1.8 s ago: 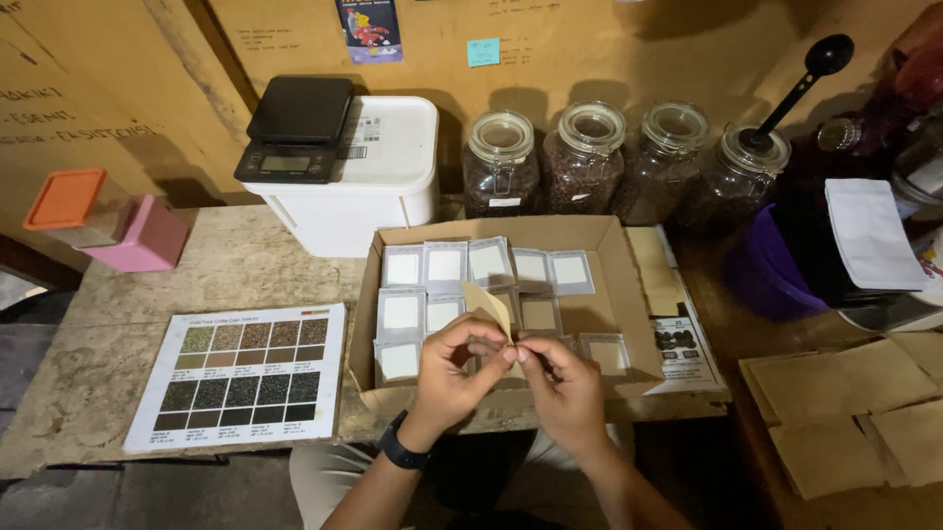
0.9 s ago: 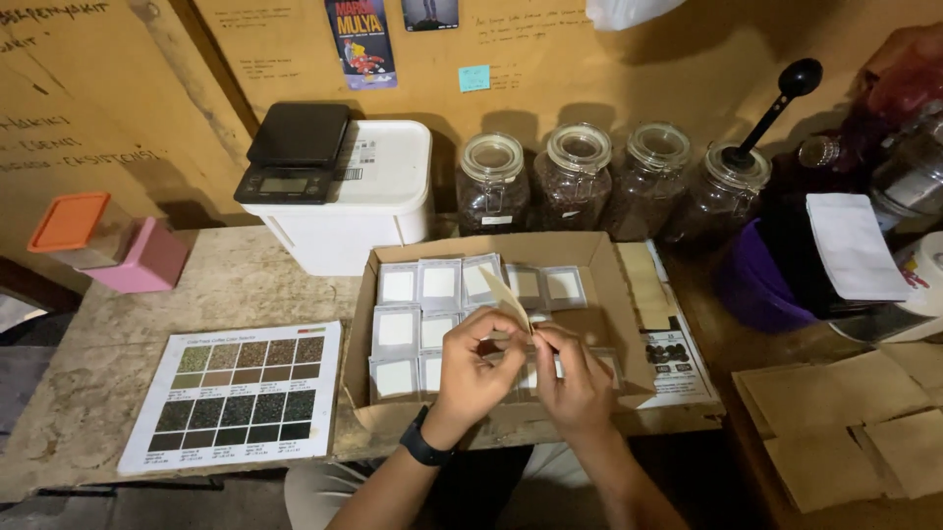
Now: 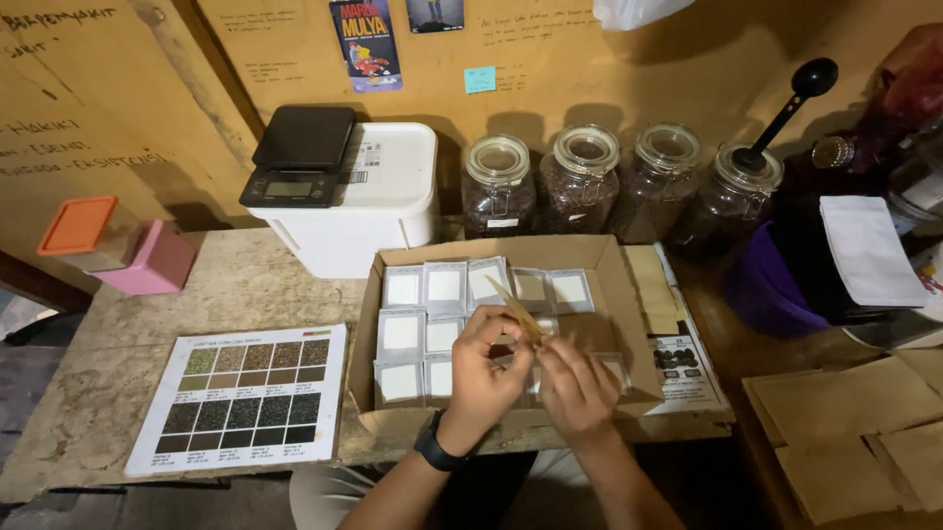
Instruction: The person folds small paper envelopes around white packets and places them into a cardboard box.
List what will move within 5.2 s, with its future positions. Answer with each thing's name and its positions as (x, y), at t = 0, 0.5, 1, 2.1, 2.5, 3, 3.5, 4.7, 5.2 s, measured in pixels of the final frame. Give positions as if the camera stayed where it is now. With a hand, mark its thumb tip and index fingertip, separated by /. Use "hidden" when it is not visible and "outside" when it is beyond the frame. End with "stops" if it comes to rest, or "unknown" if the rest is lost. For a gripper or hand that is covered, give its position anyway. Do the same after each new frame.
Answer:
brown paper envelope: (517, 311) (514, 307) (498, 288) (508, 296) (516, 289) (499, 286) (476, 278) stops
white drip coffee packet: (570, 290) (570, 290) (570, 290) (570, 290) (570, 290) (570, 290) (570, 290) (564, 285) (566, 255)
left hand: (525, 339)/(530, 343) (522, 334)/(525, 335) (500, 270)/(495, 229) (518, 290)/(501, 232) (526, 276)/(516, 233) (505, 243)/(508, 246) (465, 231)/(480, 243) stops
right hand: (539, 348)/(546, 348) (533, 343)/(533, 323) (514, 339)/(512, 328) (515, 350)/(520, 357) (504, 339)/(520, 349) (490, 339)/(495, 329) (571, 279)/(566, 272) (571, 300)/(577, 261) (568, 257)/(577, 245)

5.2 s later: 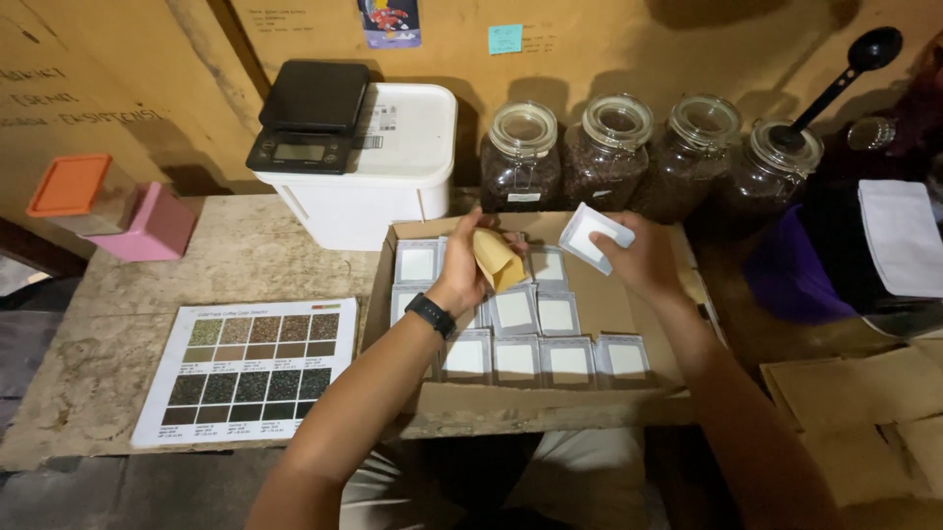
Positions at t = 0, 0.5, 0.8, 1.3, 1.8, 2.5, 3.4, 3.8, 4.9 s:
brown paper envelope: (497, 258) (493, 254) (496, 252) (491, 251) (498, 254) (504, 261) (556, 263) (548, 276) (653, 283)
white drip coffee packet: (595, 238) (518, 276) (519, 270) (517, 272) (517, 271) (520, 279) hidden hidden hidden
left hand: (481, 208)/(497, 221) (461, 205)/(492, 227) (465, 202)/(495, 223) (459, 204)/(490, 223) (476, 211)/(508, 230) (487, 223)/(521, 234) (575, 284)/(566, 264) (568, 255)/(560, 271) (571, 291)/(572, 293)
right hand: (595, 240)/(604, 227) (539, 292)/(531, 291) (533, 281)/(526, 282) (529, 279)/(523, 274) (523, 273)/(522, 273) (511, 294)/(528, 280) (571, 258)/(612, 227) (575, 253)/(574, 258) (700, 286)/(701, 288)

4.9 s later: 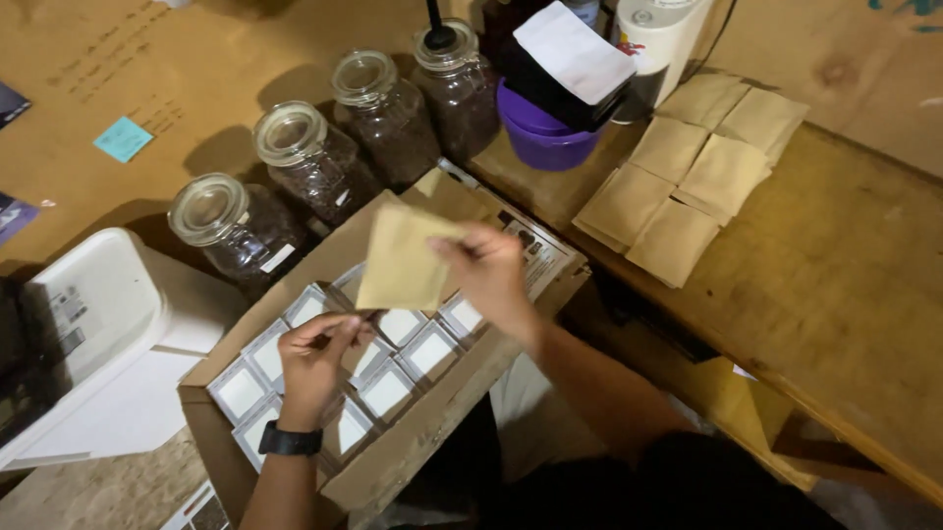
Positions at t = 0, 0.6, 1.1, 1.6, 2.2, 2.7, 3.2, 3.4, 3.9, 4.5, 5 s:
brown paper envelope: (407, 259) (676, 219) (670, 236) stops
brown paper envelope: (446, 196) (446, 196) (446, 196) (446, 196) (441, 196) (448, 179) (352, 281) (328, 280) (312, 322) (329, 319) (309, 303)
left hand: (359, 316)/(362, 317) (354, 307)/(361, 311) (362, 308)/(368, 313) (362, 312)/(363, 308) (354, 310)/(351, 305) (352, 308)/(352, 303) (323, 303)/(327, 303) (317, 301)/(319, 306) (319, 314)/(326, 318) (346, 318)/(341, 319) (310, 318)/(325, 314)
right hand: (428, 239)/(431, 240) (715, 197)/(732, 201) (697, 221)/(726, 209) (607, 206)/(608, 203) (462, 236)/(458, 232) (476, 178)/(478, 180) (381, 255)/(378, 236) (349, 279)/(339, 263) (329, 334)/(326, 311) (351, 324)/(345, 320) (362, 301)/(359, 306)

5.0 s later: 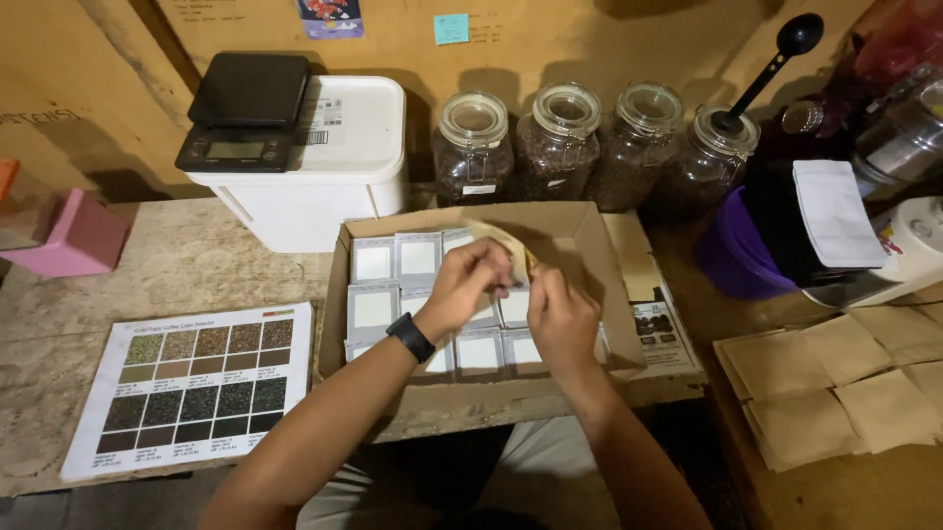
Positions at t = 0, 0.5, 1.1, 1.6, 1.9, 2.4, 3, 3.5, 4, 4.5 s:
brown paper envelope: (505, 247) (492, 252) (486, 249) (484, 248) (499, 244) (491, 258) (476, 257) stops
white drip coffee packet: (600, 347) (600, 347) (600, 347) (600, 347) (600, 347) (600, 347) (600, 347) (600, 347) (569, 348) (570, 351)
left hand: (501, 259)/(511, 265) (506, 219)/(482, 217) (486, 214)/(466, 189) (487, 207)/(509, 193) (509, 223)/(494, 189) (500, 224)/(489, 202) (468, 206)/(459, 204) (459, 210)/(453, 209) stops
right hand: (539, 277)/(532, 278) (525, 278)/(512, 275) (507, 282)/(498, 292) (483, 293)/(486, 289) (489, 304)/(499, 294) (465, 325)/(492, 298) (561, 300)/(555, 291) (572, 347)/(570, 330) (569, 354)/(570, 330) (571, 335)/(569, 333)

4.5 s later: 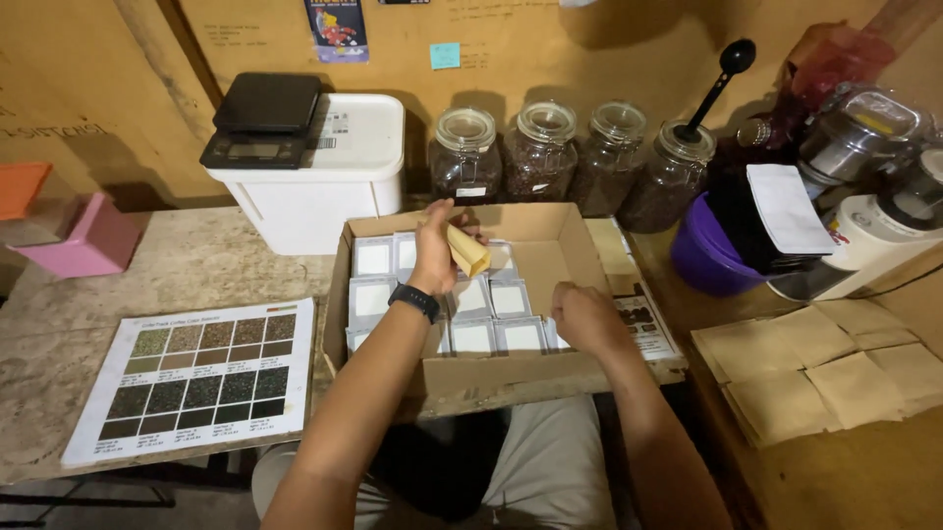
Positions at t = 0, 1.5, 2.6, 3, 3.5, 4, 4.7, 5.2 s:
brown paper envelope: (467, 250) (484, 260) (493, 261) (491, 260) (491, 255) (427, 174) (442, 193) (445, 195)
white drip coffee packet: (560, 333) (554, 295) (560, 225) (557, 230) (561, 218) (551, 161) (507, 214) (506, 213)
left hand: (454, 201)/(448, 203) (517, 255)/(520, 238) (514, 256)/(525, 232) (504, 253)/(519, 229) (502, 236)/(526, 223) (401, 131)/(414, 127) (429, 168)/(418, 148) (449, 178)/(417, 150)
right hand: (560, 319)/(559, 320) (576, 274)/(574, 276) (559, 277)/(579, 255) (547, 283)/(560, 269) (546, 243)/(551, 235) (534, 193)/(546, 179) (514, 225)/(504, 206) (514, 221)/(511, 203)

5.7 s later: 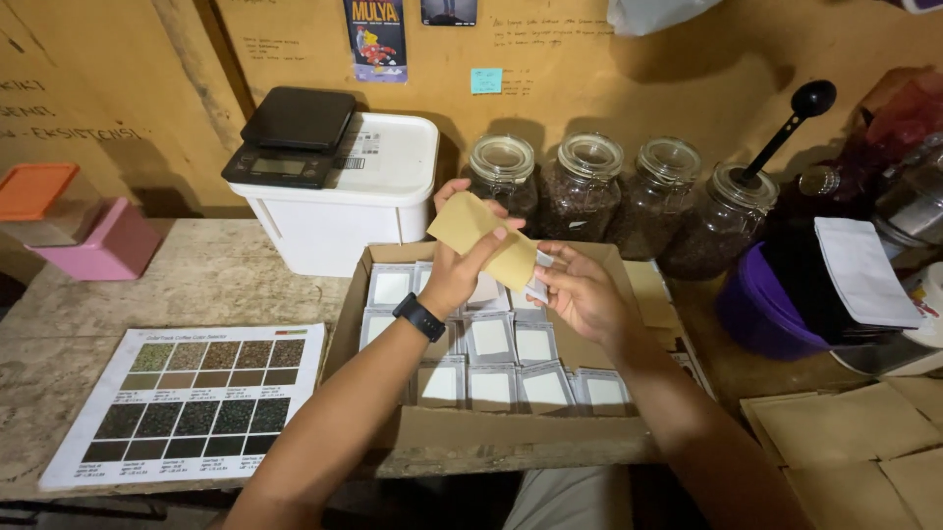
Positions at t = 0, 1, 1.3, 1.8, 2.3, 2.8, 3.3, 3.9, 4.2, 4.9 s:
brown paper envelope: (483, 240) (477, 238) (478, 237) (478, 240) (478, 240) (512, 246) (543, 242) (537, 246) (525, 261) (523, 270)
white drip coffee packet: (538, 275) (519, 267) (517, 266) (506, 271) hidden hidden hidden hidden hidden hidden
left hand: (504, 231)/(469, 188) (467, 214)/(468, 204) (461, 215)/(471, 206) (454, 216)/(469, 209) (462, 220)/(476, 209) (490, 227)/(513, 227) (530, 282)/(524, 250) (539, 280)/(536, 275) (544, 273)/(536, 264) (537, 249)/(527, 261)
right hand: (535, 269)/(536, 253) (530, 269)/(527, 263) (525, 267)/(520, 262) (510, 285)/(511, 272) (500, 294)/(509, 270) (542, 273)/(529, 261) (565, 258)/(602, 229) (546, 257)/(554, 256) (559, 254)/(551, 272) (545, 258)/(536, 284)

